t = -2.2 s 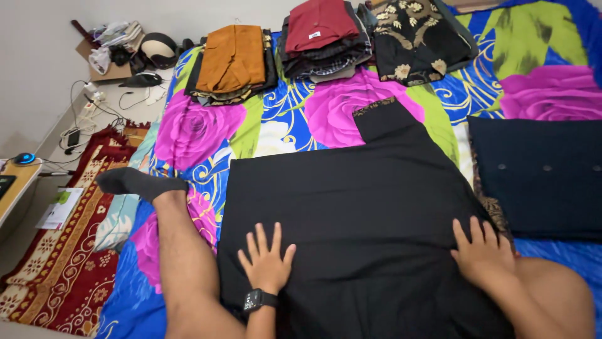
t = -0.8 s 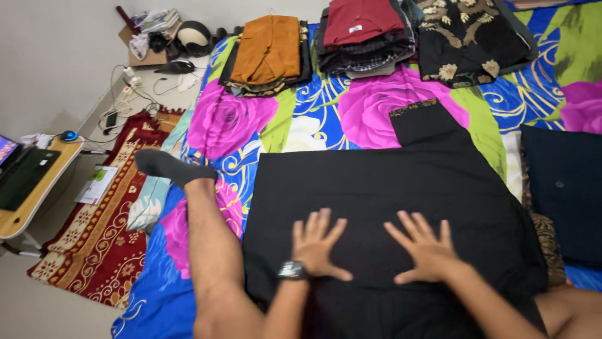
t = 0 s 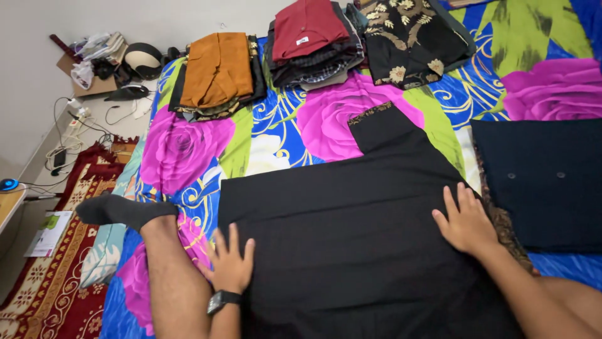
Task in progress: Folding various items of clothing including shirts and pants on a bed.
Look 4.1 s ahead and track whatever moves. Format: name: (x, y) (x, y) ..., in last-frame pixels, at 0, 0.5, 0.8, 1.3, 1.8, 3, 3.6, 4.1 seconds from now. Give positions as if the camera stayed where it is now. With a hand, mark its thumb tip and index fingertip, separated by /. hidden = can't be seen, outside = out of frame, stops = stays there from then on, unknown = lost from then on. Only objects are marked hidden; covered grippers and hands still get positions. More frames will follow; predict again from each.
left hand: (257, 241)/(238, 221) (312, 230)/(300, 206) (295, 196)/(283, 185) (308, 179)/(298, 162) (259, 196)/(247, 175) (253, 240)/(229, 228) (280, 257)/(259, 237) (288, 301)/(259, 261)
right hand: (431, 214)/(444, 187) (399, 219)/(402, 189) (386, 192)/(393, 173) (358, 181)/(364, 158) (438, 179)/(442, 154) (431, 218)/(447, 199) (436, 245)/(454, 213) (440, 285)/(444, 227)

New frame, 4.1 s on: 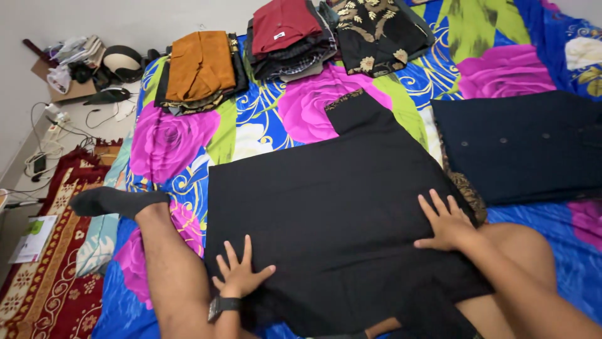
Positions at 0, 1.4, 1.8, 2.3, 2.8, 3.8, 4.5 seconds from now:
black shirt with gold trim: (334, 226) (334, 226) (334, 226) (334, 226) (334, 226) (355, 213) (357, 224)
left hand: (279, 269)/(251, 236) (350, 275)/(335, 227) (303, 268)/(275, 222) (304, 213)/(296, 192) (314, 181)/(308, 163) (246, 174)/(239, 159) (230, 206)/(231, 198)
right hand: (414, 246)/(416, 195) (402, 268)/(407, 207) (397, 254)/(399, 206) (345, 212)/(341, 187) (345, 178)/(342, 158) (406, 138)/(417, 123) (433, 155)/(431, 155)

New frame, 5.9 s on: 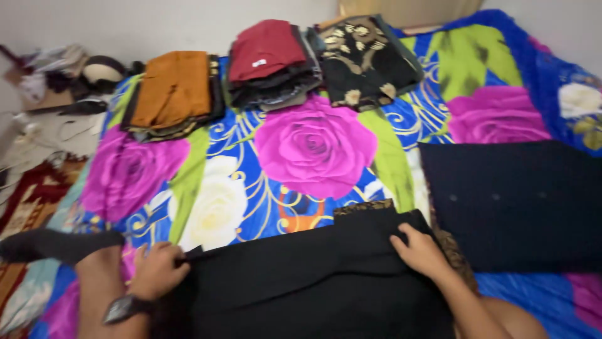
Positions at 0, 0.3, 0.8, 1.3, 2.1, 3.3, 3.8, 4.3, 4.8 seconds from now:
left hand: (186, 265)/(181, 259) (179, 264)/(172, 260) (181, 252)/(171, 250) (281, 253)/(280, 243) (364, 247)/(358, 226) (356, 249)/(349, 223) (224, 271)/(216, 248) (176, 277)/(157, 259) (184, 312)/(157, 299)
right hand: (392, 237)/(400, 229) (393, 239)/(400, 233) (394, 229)/(397, 219) (412, 250)/(406, 262) (369, 242)/(371, 217) (361, 244)/(371, 213) (359, 243)/(367, 210) (373, 239)/(363, 224) (368, 230)/(381, 210)

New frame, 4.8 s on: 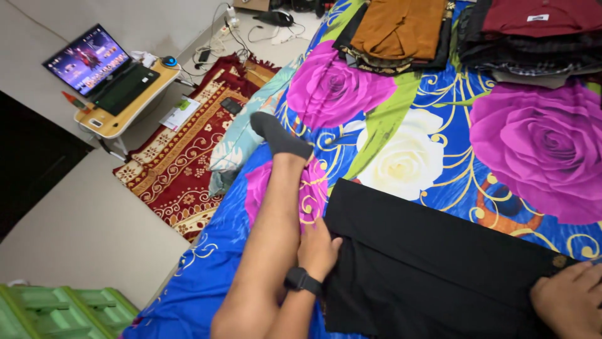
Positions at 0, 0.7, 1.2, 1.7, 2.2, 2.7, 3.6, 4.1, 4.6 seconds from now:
black shirt with gold trim: (447, 282) (447, 282) (447, 282) (447, 282) (447, 282) (447, 282) (447, 282) (447, 282) (453, 295)
left hand: (335, 241)/(318, 217) (330, 234)/(310, 214) (313, 227)/(304, 205) (322, 223)/(315, 209) (392, 217)/(394, 198) (395, 218)/(399, 193) (439, 243)/(436, 209) (504, 283)/(505, 245) (386, 212)/(392, 193)
right hand: (549, 277)/(589, 269) (421, 256)/(437, 228) (403, 261)/(415, 232) (403, 259)/(415, 231) (400, 239)/(412, 218) (405, 236)/(417, 208) (472, 278)/(495, 235) (541, 304)/(567, 268) outside

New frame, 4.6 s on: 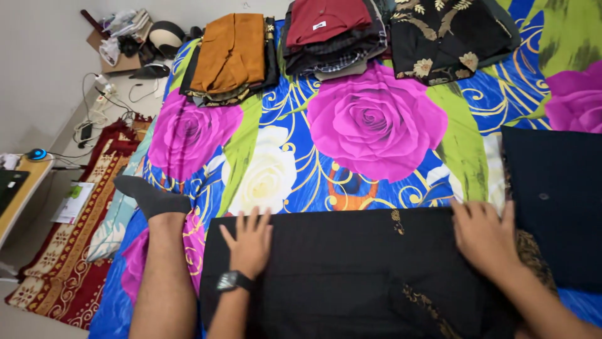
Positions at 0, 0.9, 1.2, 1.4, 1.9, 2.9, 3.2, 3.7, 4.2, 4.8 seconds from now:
black shirt with gold trim: (348, 278) (342, 221) (342, 221) (342, 221) (348, 231) (343, 231) (343, 231) (343, 231) (343, 231) (346, 238)
left hand: (269, 229)/(268, 209) (345, 180)/(343, 156) (325, 183)/(315, 163) (405, 251)/(412, 225) (426, 223)/(426, 203) (471, 279)/(464, 249) (442, 221)/(430, 203) (415, 284)/(398, 248) (388, 280)/(388, 262) (402, 200)/(391, 169)
right hand: (455, 225)/(452, 201) (413, 172)/(420, 145) (429, 199)/(437, 170) (414, 224)/(414, 192) (427, 187)/(432, 167) (441, 191)/(431, 165) (438, 192)/(432, 165) (441, 193)/(436, 169) (413, 304)/(402, 260) (438, 202)/(450, 187)

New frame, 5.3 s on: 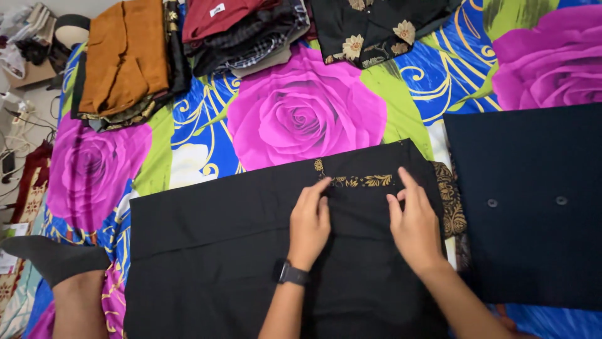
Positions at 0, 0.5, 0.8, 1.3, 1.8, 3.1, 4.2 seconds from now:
left hand: (324, 199)/(326, 180) (331, 196)/(331, 177) (362, 206)/(358, 179) (346, 213)/(336, 184) (210, 233)/(196, 211) (169, 298)/(150, 280) (242, 313)/(221, 289)
right hand: (391, 196)/(405, 168) (386, 198)/(395, 174) (369, 206)/(380, 175) (367, 207)/(382, 176) (364, 211)/(369, 189) (381, 266)/(378, 231) (369, 307)/(363, 266)

